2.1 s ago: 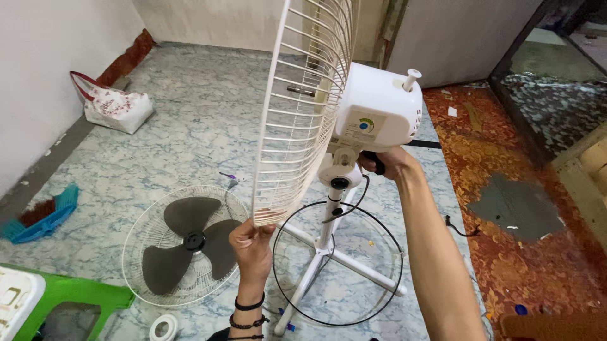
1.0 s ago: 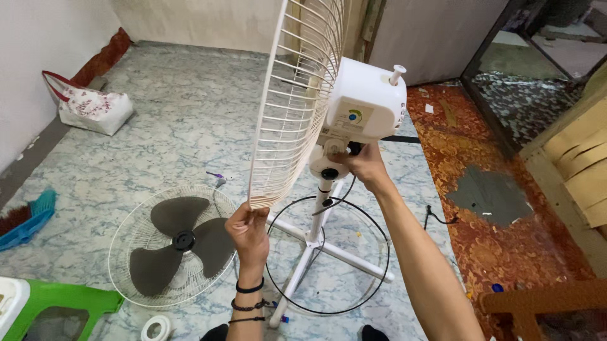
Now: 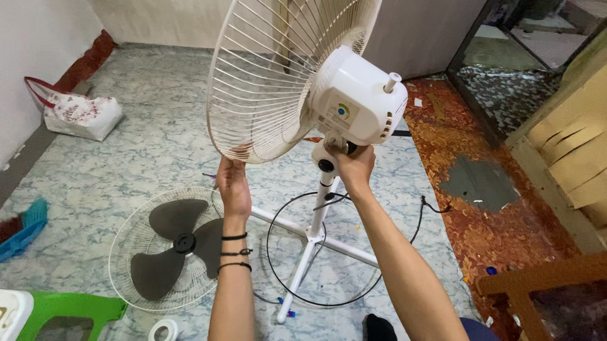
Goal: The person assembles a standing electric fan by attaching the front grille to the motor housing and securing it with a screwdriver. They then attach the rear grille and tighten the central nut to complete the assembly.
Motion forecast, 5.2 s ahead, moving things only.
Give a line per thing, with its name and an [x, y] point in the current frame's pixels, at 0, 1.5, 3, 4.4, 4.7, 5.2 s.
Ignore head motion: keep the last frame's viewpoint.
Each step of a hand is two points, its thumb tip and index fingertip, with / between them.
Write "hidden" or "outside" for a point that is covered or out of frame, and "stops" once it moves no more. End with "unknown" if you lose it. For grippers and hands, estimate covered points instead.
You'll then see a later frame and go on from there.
white standing fan: [341, 112] [340, 109] [340, 112] [329, 113] stops
left hand: [238, 160]/[240, 142] [351, 152]/[320, 122] [382, 147]/[309, 111] [308, 137]/[317, 117] [309, 140]/[318, 117] [315, 149]/[319, 119]
right hand: [327, 147]/[341, 139] [341, 142]/[342, 138] [345, 144]/[339, 136] [341, 144]/[338, 141] stops

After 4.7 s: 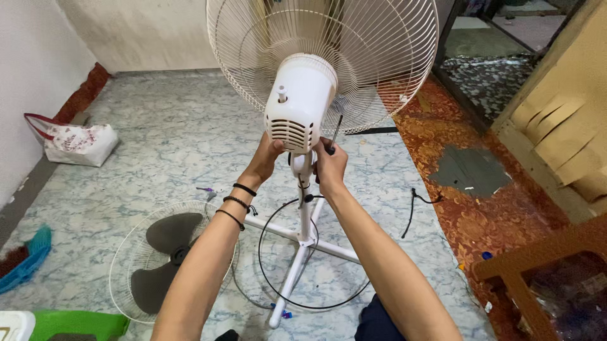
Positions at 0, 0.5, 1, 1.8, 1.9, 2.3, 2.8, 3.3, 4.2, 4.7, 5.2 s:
black-handled screwdriver: [331, 148] [328, 146] [331, 148] [341, 162] [341, 162] [344, 156] [348, 153] [355, 152] [292, 158] [167, 206] [105, 266]
small screw: hidden hidden hidden hidden hidden hidden hidden [334, 137] [257, 149] [126, 215] outside
left hand: [278, 143]/[289, 122] [282, 150]/[290, 123] [282, 147]/[291, 123] [282, 150]/[290, 121] [283, 149]/[290, 122] [289, 151]/[291, 120] [280, 140]/[276, 100] [269, 121]/[267, 97] [244, 167]/[245, 149] [125, 221]/[115, 215] outside
right hand: [315, 140]/[314, 142] [314, 144]/[311, 145] [319, 139]/[315, 140] [326, 153]/[323, 147] [326, 150]/[323, 143] [333, 137]/[328, 133] [334, 136]/[330, 134] [342, 134]/[339, 132] [266, 151]/[272, 149] [138, 208]/[140, 213] [79, 277]/[87, 280]

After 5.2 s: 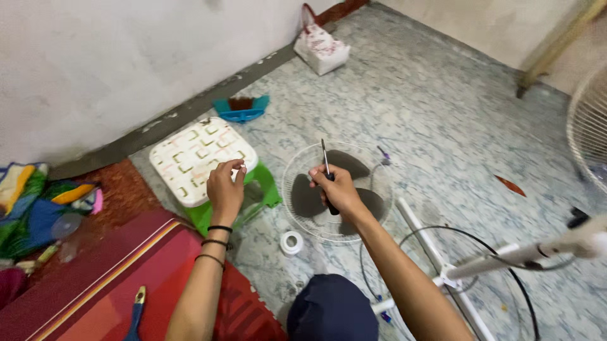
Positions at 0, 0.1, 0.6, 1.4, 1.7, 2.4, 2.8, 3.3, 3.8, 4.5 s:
white standing fan: [574, 232] [574, 232] [574, 232] [574, 232] [574, 232] outside outside outside outside outside
black-handled screwdriver: [329, 176] [320, 176] [313, 183] [400, 170] [561, 250] outside outside outside outside [552, 312]
left hand: [244, 169]/[242, 163] [237, 170]/[235, 164] [239, 167]/[235, 163] [376, 163]/[381, 148] [520, 199]/[530, 190] outside outside [576, 209]/[585, 206] [554, 215]/[555, 213] [540, 252]/[558, 231]
right hand: [312, 171]/[311, 176] [304, 172]/[302, 176] [310, 179]/[306, 177] [390, 178]/[392, 174] [535, 234]/[546, 241] outside outside outside outside [550, 302]/[537, 292]

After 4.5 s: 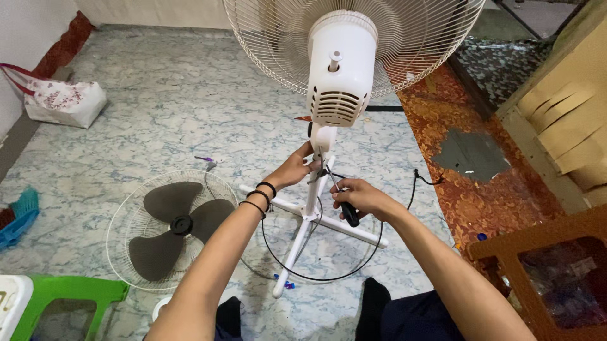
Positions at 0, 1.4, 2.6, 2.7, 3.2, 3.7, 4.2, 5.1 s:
black-handled screwdriver: [343, 201] [328, 203] [318, 193] [318, 193] [317, 194] [317, 192] [317, 191] [319, 184]
left hand: [320, 164]/[321, 142] [315, 170]/[303, 127] [306, 166]/[313, 141] [306, 168]/[313, 143] [308, 164]/[318, 143] [304, 163]/[319, 145] stops
right hand: [336, 196]/[331, 194] [323, 193]/[320, 197] [319, 185]/[315, 184] [318, 185]/[314, 184] [317, 187]/[313, 186] [318, 186]/[313, 184] [318, 185]/[312, 183] [311, 179]/[317, 181]

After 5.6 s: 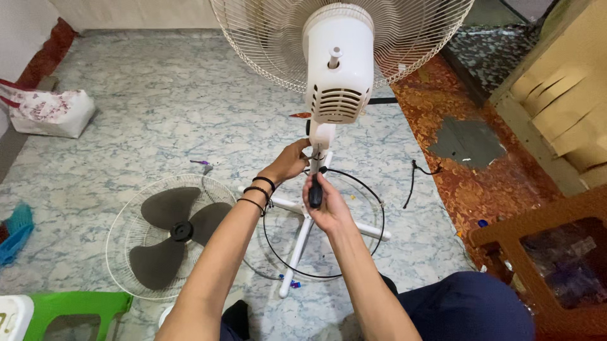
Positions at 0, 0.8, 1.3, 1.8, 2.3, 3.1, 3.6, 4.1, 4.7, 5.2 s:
right hand: [322, 174]/[313, 177] [327, 178]/[309, 180] [328, 180]/[310, 178] [320, 172]/[310, 182] [316, 181]/[313, 187] [328, 178]/[309, 178] [321, 172]/[315, 178] [322, 179]/[318, 180] [323, 188]/[319, 187] [325, 185]/[313, 184]

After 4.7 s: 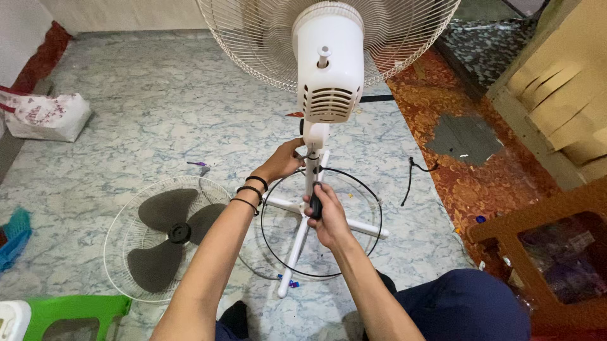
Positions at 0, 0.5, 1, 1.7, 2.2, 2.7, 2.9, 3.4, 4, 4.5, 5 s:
right hand: [319, 189]/[315, 187] [321, 185]/[309, 184] [322, 185]/[310, 182] [322, 185]/[311, 183] [320, 182]/[312, 182] [320, 182]/[305, 179] [314, 177]/[309, 180] [321, 177]/[311, 181] [317, 174]/[310, 176] [319, 176]/[309, 174] [324, 180]/[310, 174]

